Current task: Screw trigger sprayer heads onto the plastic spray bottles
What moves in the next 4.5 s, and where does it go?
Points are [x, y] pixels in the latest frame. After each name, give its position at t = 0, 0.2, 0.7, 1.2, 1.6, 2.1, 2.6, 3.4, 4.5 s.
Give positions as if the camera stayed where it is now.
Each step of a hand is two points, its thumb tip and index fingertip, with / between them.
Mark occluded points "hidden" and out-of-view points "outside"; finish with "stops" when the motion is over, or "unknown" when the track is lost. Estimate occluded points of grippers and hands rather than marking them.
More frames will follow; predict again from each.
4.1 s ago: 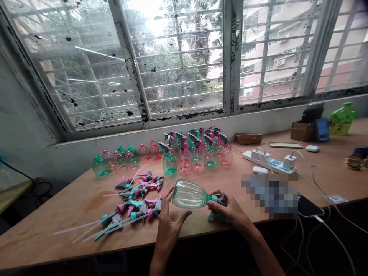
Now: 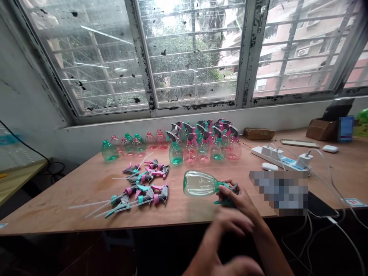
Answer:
clear green plastic bottle: [200, 183] [207, 172] [203, 173] [210, 169] [200, 179] [197, 182] stops
right hand: [220, 186]/[220, 186] [225, 182]/[225, 182] [222, 183]/[220, 183] [226, 181]/[225, 182] [219, 189]/[219, 186] stops

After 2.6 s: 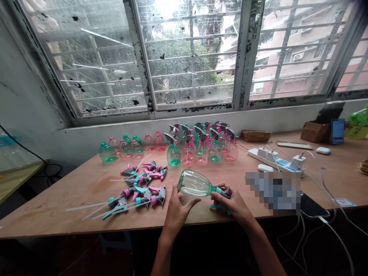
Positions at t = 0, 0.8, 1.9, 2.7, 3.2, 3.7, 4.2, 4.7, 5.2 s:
left hand: [198, 196]/[186, 181] [192, 193]/[183, 178] stops

